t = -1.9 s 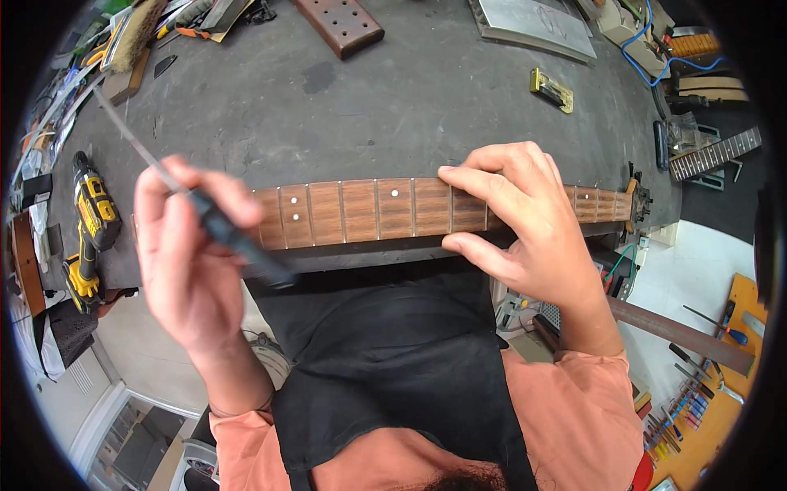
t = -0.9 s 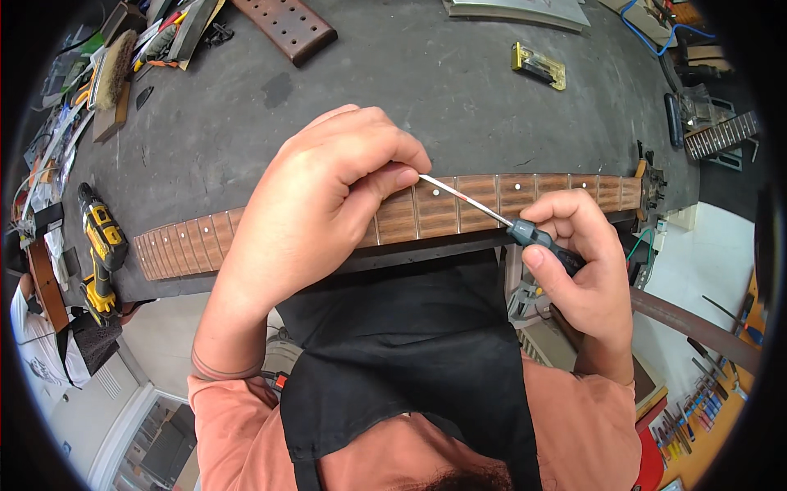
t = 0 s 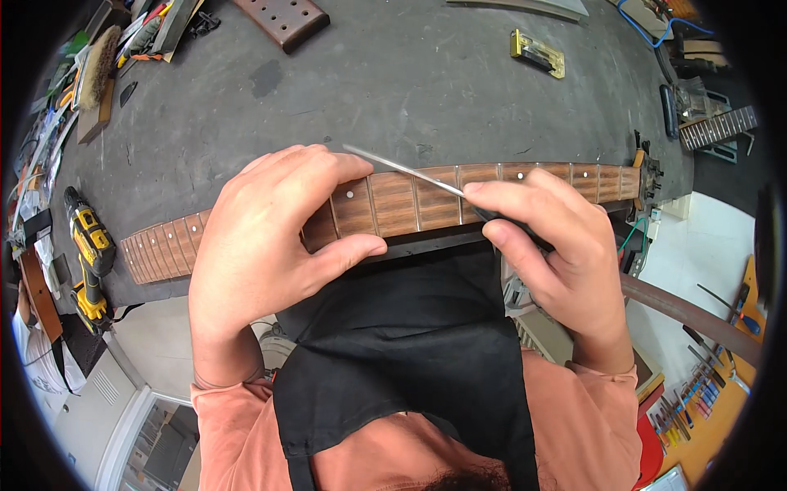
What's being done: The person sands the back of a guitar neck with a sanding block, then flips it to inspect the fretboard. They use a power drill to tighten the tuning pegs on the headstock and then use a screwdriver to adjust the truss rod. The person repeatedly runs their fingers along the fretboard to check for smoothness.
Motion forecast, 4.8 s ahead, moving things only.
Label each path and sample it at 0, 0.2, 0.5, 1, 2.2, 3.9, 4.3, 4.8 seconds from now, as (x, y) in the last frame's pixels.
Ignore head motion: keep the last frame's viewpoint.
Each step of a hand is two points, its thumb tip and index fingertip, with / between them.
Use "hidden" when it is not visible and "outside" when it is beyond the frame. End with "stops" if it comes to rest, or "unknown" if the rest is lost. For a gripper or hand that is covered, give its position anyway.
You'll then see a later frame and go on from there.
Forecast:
thin metal file with dark handle: (453, 191) (488, 196) (503, 212) (501, 197) (440, 118) (677, 158) (674, 167) (666, 169)
wooden guitar neck with frets: (363, 206) (363, 206) (363, 206) (362, 207) (365, 205) (449, 197) (514, 187) (548, 191)
left hand: (368, 253)/(357, 173) (368, 251)/(354, 174) (370, 254)/(351, 177) (372, 256)/(344, 178) (377, 245)/(367, 162) (443, 225)/(461, 162) (508, 210)/(533, 162) (585, 197)/(601, 171)
right hand: (501, 226)/(486, 190) (522, 229)/(511, 196) (534, 239)/(522, 206) (543, 226)/(526, 195) (493, 184)/(475, 132) (676, 191)/(679, 164) (673, 196)/(676, 170) (665, 197)/(668, 170)

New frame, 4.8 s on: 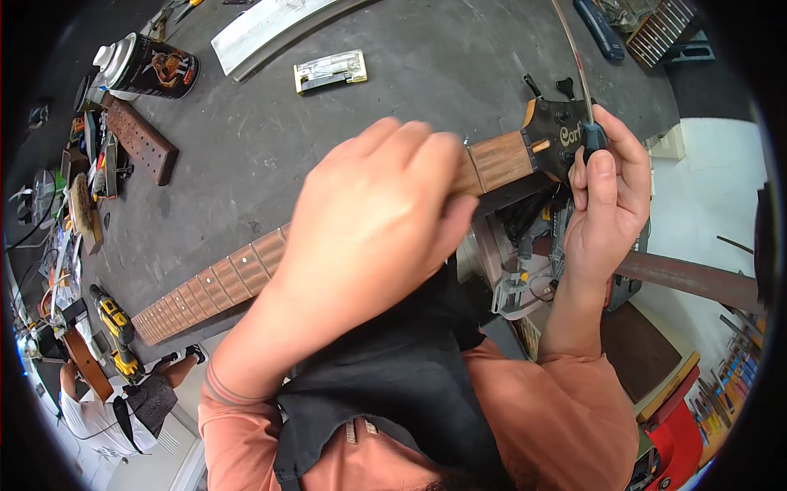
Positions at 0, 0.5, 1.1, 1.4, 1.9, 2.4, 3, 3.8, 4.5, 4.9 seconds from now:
thin metal file with dark handle: (588, 104) (591, 83) (504, 69) (479, 75) (443, 84) (416, 104) (329, 184) (202, 314) (205, 315) (212, 317)
wooden guitar neck with frets: (301, 245) (274, 256) (243, 268) (228, 276) (207, 288) (203, 291) (208, 291) (217, 288) (229, 286) (235, 286)
left hand: (450, 201)/(447, 163) (407, 226)/(380, 202) (299, 270)/(271, 243) (271, 282)/(244, 250) (238, 295)/(212, 266) (229, 297)/(205, 272) (234, 296)/(213, 268) (198, 328)/(205, 305) (209, 349)/(201, 317) (212, 353)/(206, 322)
right hand: (599, 146)/(596, 103) (605, 138)/(597, 94) (530, 133)/(523, 80) (512, 135)/(501, 79) (481, 143)/(468, 87) (452, 159)/(437, 101) (362, 234)/(347, 176) (240, 273)/(213, 265) (230, 257)/(222, 249) (257, 271)/(225, 273)

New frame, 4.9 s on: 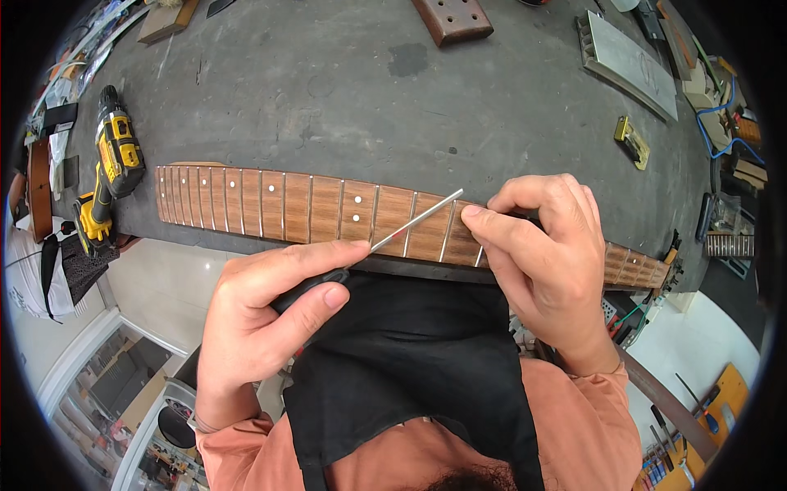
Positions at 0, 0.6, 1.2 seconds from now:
thin metal file with dark handle: (375, 247) (379, 226) (418, 206)
left hand: (341, 296)/(352, 247) (344, 284)/(358, 232) (348, 256)/(371, 193)

